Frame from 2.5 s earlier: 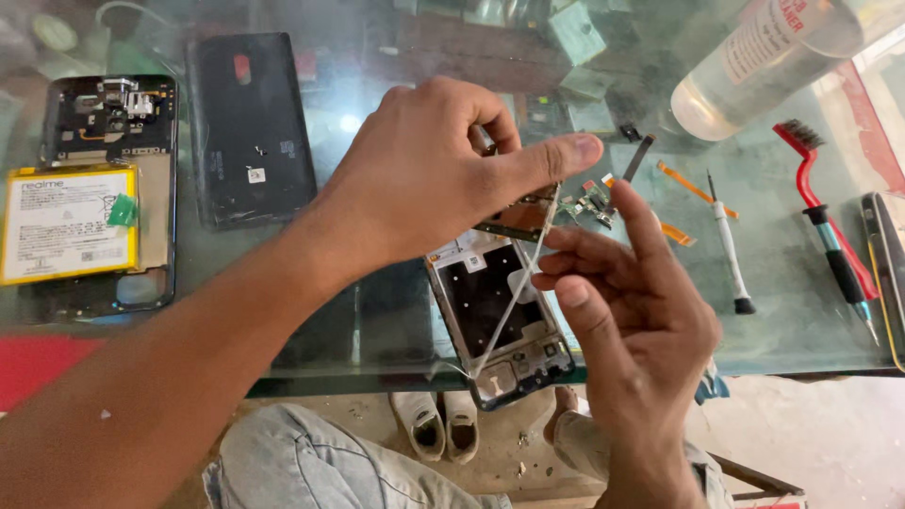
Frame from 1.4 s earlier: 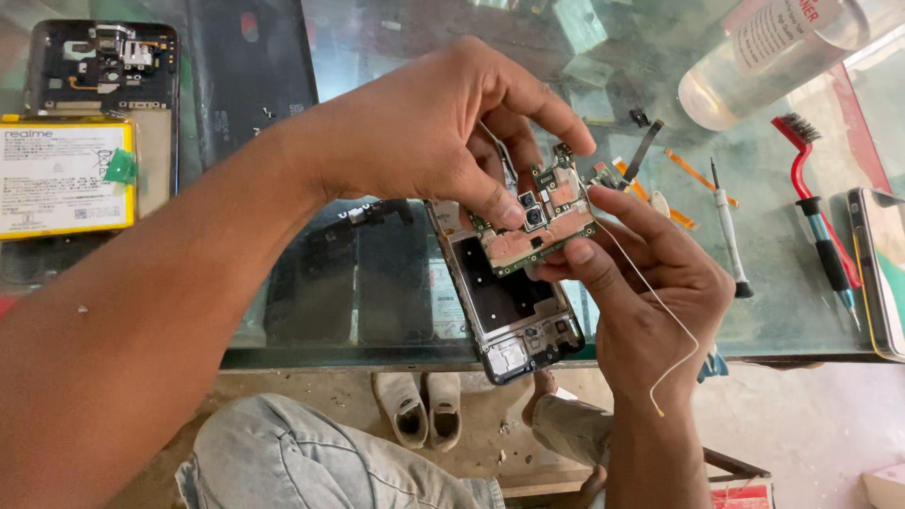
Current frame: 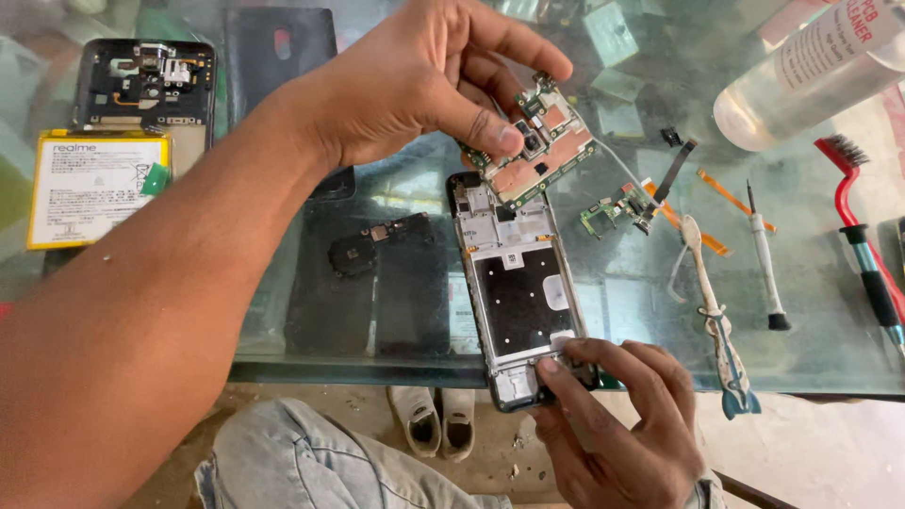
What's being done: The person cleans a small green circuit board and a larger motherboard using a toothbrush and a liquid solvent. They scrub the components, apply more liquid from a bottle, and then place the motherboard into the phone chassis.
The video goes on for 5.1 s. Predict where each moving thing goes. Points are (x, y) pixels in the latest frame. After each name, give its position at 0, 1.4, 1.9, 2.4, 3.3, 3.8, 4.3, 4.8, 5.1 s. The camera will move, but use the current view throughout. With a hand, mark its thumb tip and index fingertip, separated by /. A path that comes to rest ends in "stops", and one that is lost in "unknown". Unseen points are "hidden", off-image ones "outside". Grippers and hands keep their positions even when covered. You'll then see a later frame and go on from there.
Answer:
green motherboard with copper shields: (529, 146) (545, 259) (640, 213) (633, 222) (527, 206) (522, 197) stops
silver and black phone chassis: (518, 290) (522, 279) (522, 260) (530, 266) (534, 274) stops
left hand: (514, 163)/(562, 82) (534, 253)/(610, 190) (467, 138)/(480, 112) (431, 174)/(441, 151) (483, 146)/(463, 147) (478, 162)/(468, 157) (467, 158)/(470, 155) stops
right hand: (539, 405)/(549, 365) (599, 287)/(621, 271) (669, 258)/(692, 251) (661, 259)/(678, 258) (580, 231)/(592, 211) (572, 234)/(572, 208) (577, 234)/(572, 212) (573, 227)/(570, 208) (569, 227)/(561, 201)

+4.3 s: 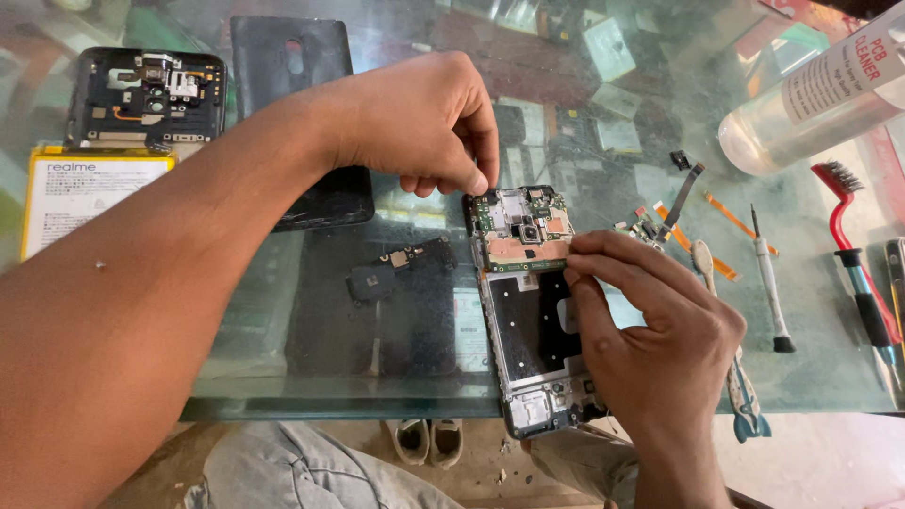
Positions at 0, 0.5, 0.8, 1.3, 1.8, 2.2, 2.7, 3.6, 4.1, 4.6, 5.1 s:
left hand: (470, 190)/(473, 187) (473, 189)/(477, 187) (475, 189)/(478, 187) (476, 218)/(472, 191) (485, 219)/(472, 191) (503, 217)/(468, 188) (509, 212)/(471, 180) (460, 239)/(474, 191) (476, 261)/(478, 193) (484, 259)/(514, 210) (486, 259)/(512, 233)
right hand: (583, 272)/(578, 250) (579, 265)/(577, 247) (576, 264)/(569, 239) (569, 276)/(558, 250) (568, 274)/(556, 244) (565, 279)/(546, 242) (564, 279)/(547, 245) (587, 281)/(565, 256) (572, 294)/(551, 253) (583, 298)/(561, 262) (576, 300)/(554, 258)

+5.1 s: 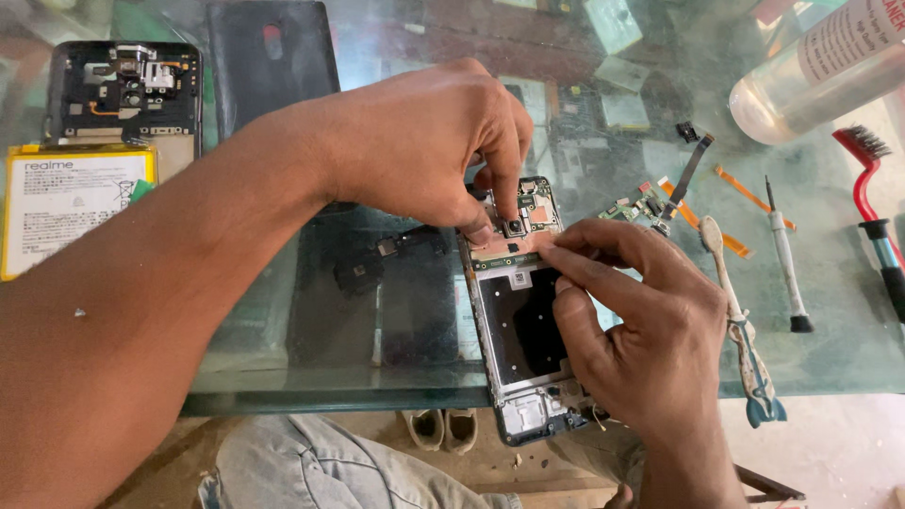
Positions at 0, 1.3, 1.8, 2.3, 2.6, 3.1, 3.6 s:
left hand: (479, 245)/(506, 217) (498, 211)/(498, 200) (491, 214)/(489, 204) (497, 213)/(492, 201) (492, 212)/(489, 201) (498, 227)/(491, 207) (504, 223)/(493, 205)
right hand: (575, 285)/(550, 241) (545, 286)/(523, 237) (548, 283)/(523, 232) (560, 271)/(533, 232) (563, 271)/(539, 233) (564, 284)/(539, 247) (577, 279)/(551, 249)

